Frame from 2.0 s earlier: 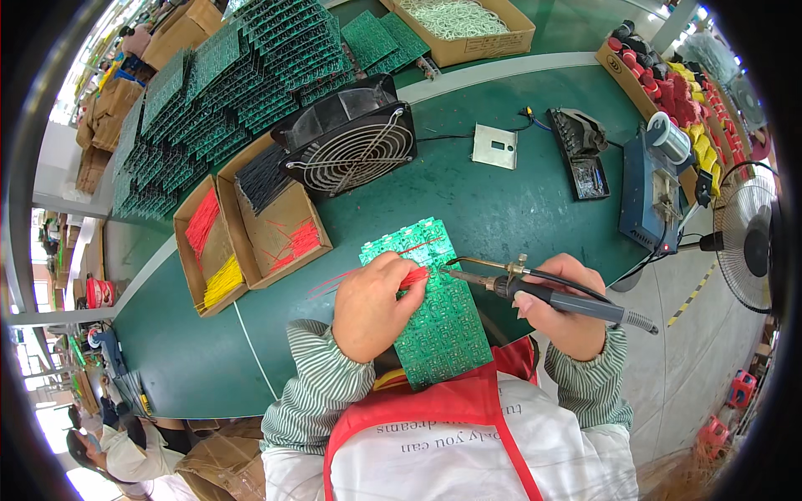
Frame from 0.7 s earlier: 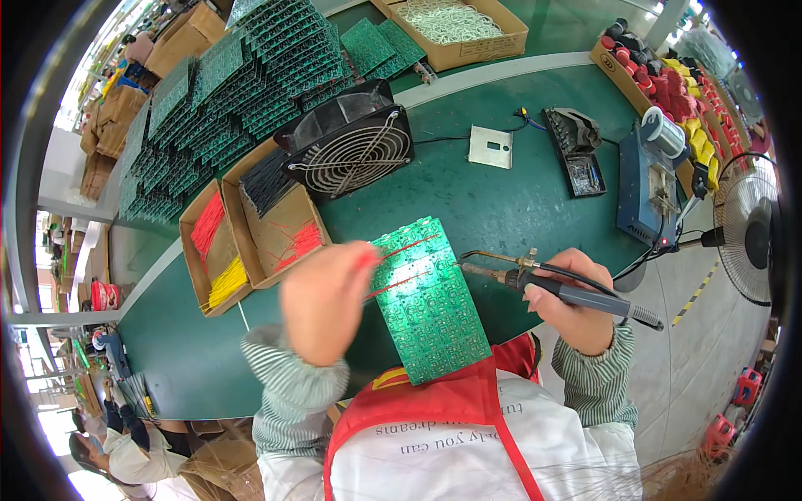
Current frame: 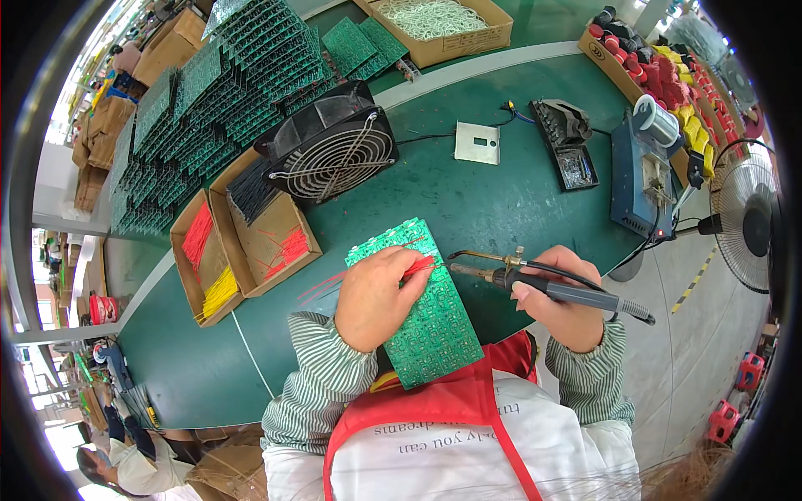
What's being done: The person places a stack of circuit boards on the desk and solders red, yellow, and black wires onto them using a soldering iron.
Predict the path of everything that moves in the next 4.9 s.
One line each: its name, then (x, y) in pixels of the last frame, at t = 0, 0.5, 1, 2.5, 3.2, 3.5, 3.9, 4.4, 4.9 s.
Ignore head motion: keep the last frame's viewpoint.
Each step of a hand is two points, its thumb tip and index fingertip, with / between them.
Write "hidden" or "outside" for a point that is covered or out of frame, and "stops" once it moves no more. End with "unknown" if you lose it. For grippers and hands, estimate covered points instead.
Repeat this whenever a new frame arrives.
soldering iron: (549, 288) (558, 287) (534, 328) (518, 334) (519, 329) (530, 326) (544, 327) stops
bunch of red wires: (417, 266) (420, 265) (322, 299) (301, 306) (393, 310) (393, 309) (357, 300) (415, 300) (414, 300)
left hand: (429, 275)/(419, 267) (427, 274)/(419, 267) (323, 296)/(319, 292) (328, 312)/(320, 309) (402, 317)/(395, 312) (402, 317)/(392, 311) (358, 300)/(351, 295) (420, 308)/(413, 301) (419, 310)/(413, 304)
right hand: (517, 290)/(529, 277) (527, 288)/(539, 277) (503, 331)/(519, 313) (484, 340)/(499, 322) (487, 334)/(502, 317) (497, 333)/(512, 315) (512, 333)/(526, 317) (510, 326)/(524, 311) (514, 328)/(528, 311)

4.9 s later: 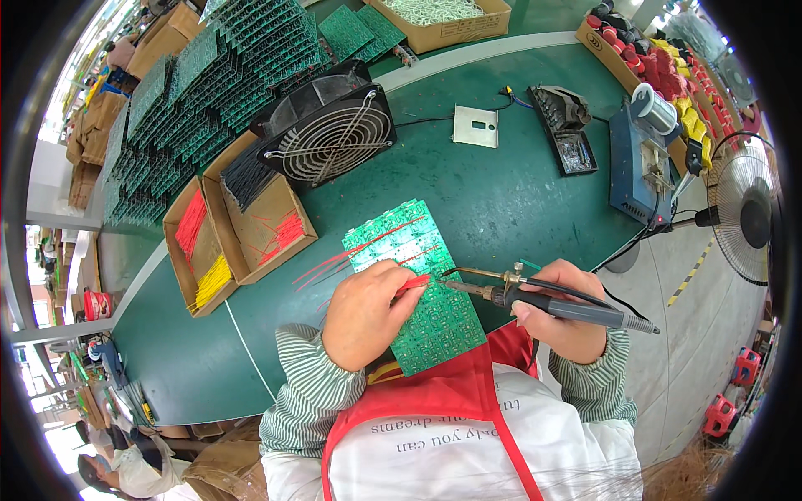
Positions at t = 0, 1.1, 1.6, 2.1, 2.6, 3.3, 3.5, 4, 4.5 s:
soldering iron: (549, 306) (563, 300) (571, 307) (529, 347) (514, 349) (521, 346) (531, 346) (540, 341) (543, 338)
bunch of red wires: (414, 283) (436, 274) (434, 276) (364, 336) (374, 331) (376, 332) (305, 317) (403, 322) (402, 323)
left hand: (418, 294)/(412, 287) (439, 283)/(433, 275) (432, 283)/(426, 275) (381, 339)/(373, 332) (391, 338)/(381, 333) (391, 337)/(382, 333) (327, 321)/(321, 317) (413, 329)/(403, 325) (412, 329)/(403, 326)
right hand: (518, 310)/(532, 293) (533, 301)/(550, 287) (540, 309)/(554, 294) (497, 353)/(513, 335) (482, 355)/(496, 338) (488, 352)/(505, 335) (498, 351)/(514, 334) (507, 347)/(523, 330) (511, 344)/(527, 327)

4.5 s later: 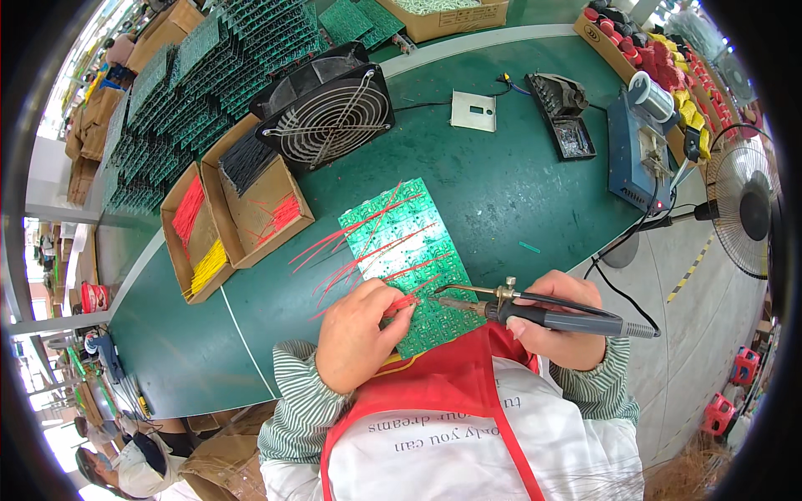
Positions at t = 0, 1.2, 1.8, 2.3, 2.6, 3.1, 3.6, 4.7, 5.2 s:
soldering iron: (545, 318) (577, 307) (573, 314) (558, 316) (554, 313) (572, 316) (580, 312) (573, 334) (525, 354)
bunch of red wires: (399, 306) (337, 222) (377, 283) (413, 294) (414, 294) (398, 291) (440, 288) (335, 282) (382, 343)
left hand: (409, 312)/(400, 308) (355, 227)/(340, 220) (386, 286)/(378, 279) (421, 304)/(412, 298) (421, 303)/(413, 298) (409, 295)/(402, 289) (450, 292)/(441, 287) (348, 292)/(344, 287) (399, 345)/(390, 341)
right hand: (512, 325)/(528, 308) (544, 310)/(557, 294) (543, 319)/(556, 300) (528, 320)/(540, 304) (525, 318)/(539, 303) (541, 320)/(554, 304) (552, 315)/(563, 302) (545, 338)/(557, 319) (496, 361)/(509, 344)

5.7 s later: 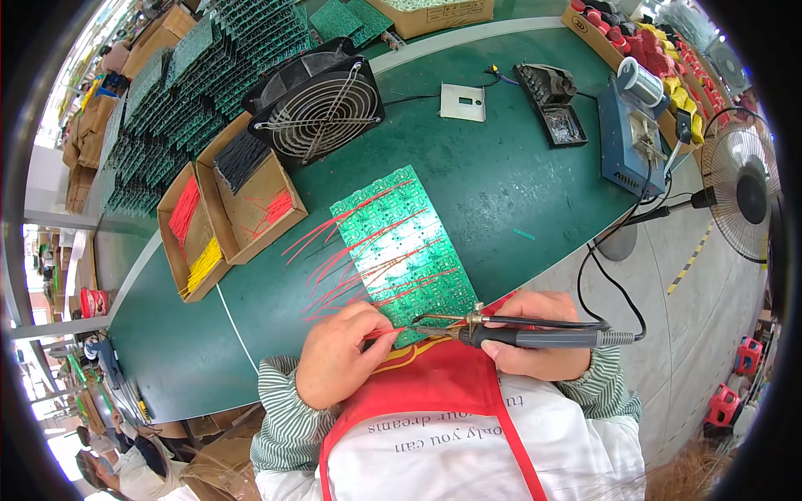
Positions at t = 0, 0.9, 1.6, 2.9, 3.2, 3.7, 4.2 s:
soldering iron: (518, 338) (543, 332) (562, 328) (580, 321) (587, 320) (566, 323) (573, 317)
bunch of red wires: (376, 334) (405, 324) (313, 290) (352, 288) (441, 303) (427, 310) (427, 307)
left hand: (392, 338)/(384, 333) (413, 328)/(406, 323) (347, 303)/(340, 299) (357, 288)/(353, 287) (430, 308)/(427, 304) (434, 319)/(425, 313) (430, 316)/(421, 312)
right hand: (487, 348)/(502, 328) (512, 341)/(524, 320) (533, 337)/(544, 315) (550, 328)/(563, 309) (558, 324)/(570, 308) (538, 331)/(547, 310) (543, 326)/(554, 304)

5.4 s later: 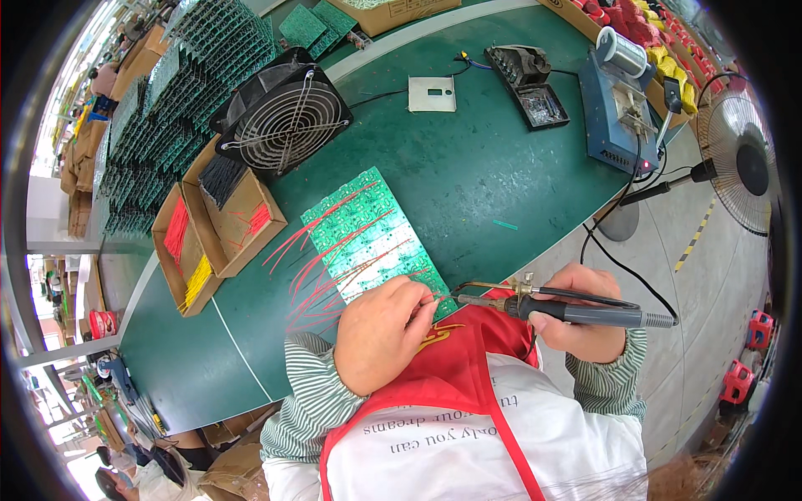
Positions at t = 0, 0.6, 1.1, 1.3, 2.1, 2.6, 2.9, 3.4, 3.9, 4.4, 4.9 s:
soldering iron: (565, 312) (570, 285) (546, 233) (538, 217) (514, 210) (520, 221) (513, 224) (463, 221) (420, 214) (417, 213) (432, 206)
bunch of red wires: (431, 298) (419, 302) (172, 243) (171, 218) hidden hidden hidden hidden hidden hidden hidden
bunch of yellow wires: hidden hidden hidden hidden (203, 257) (181, 272) (188, 277) (280, 244) (299, 232) (300, 232) (254, 221)
left hand: (432, 308)/(423, 305) (417, 312)/(407, 306) (182, 249)/(180, 244) (168, 212)/(166, 208) (206, 259)/(204, 258) (198, 245)/(199, 250) (197, 265)/(199, 266) (289, 246)/(285, 237) (315, 236)/(305, 232) (315, 236)/(308, 232) (263, 222)/(257, 219)
right hand: (534, 320)/(546, 299) (536, 296)/(547, 274) (515, 235)/(525, 220) (504, 218)/(514, 203) (480, 211)/(489, 196) (486, 219)/(496, 204) (471, 228)/(485, 210) (422, 234)/(433, 209) (386, 226)/(398, 207) (383, 225)/(397, 206) (396, 219)/(410, 200)

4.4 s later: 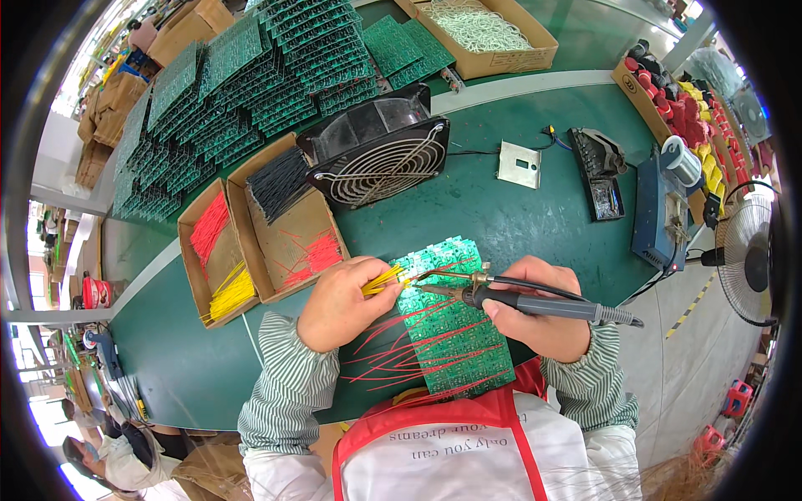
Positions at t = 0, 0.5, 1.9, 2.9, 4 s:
soldering iron: (520, 303) (537, 303) (570, 296) (574, 304) (560, 302)
bunch of yellow wires: (381, 281) (336, 262) (419, 270) (309, 238) (406, 272)
left hand: (398, 290)/(389, 282) (348, 265)/(337, 259) (423, 274)/(412, 268) (330, 242)/(321, 234) (417, 286)/(406, 276)
right hand: (489, 306)/(501, 291) (505, 307)/(518, 291) (537, 297)/(549, 283) (542, 306)/(553, 291) (527, 304)/(538, 289)

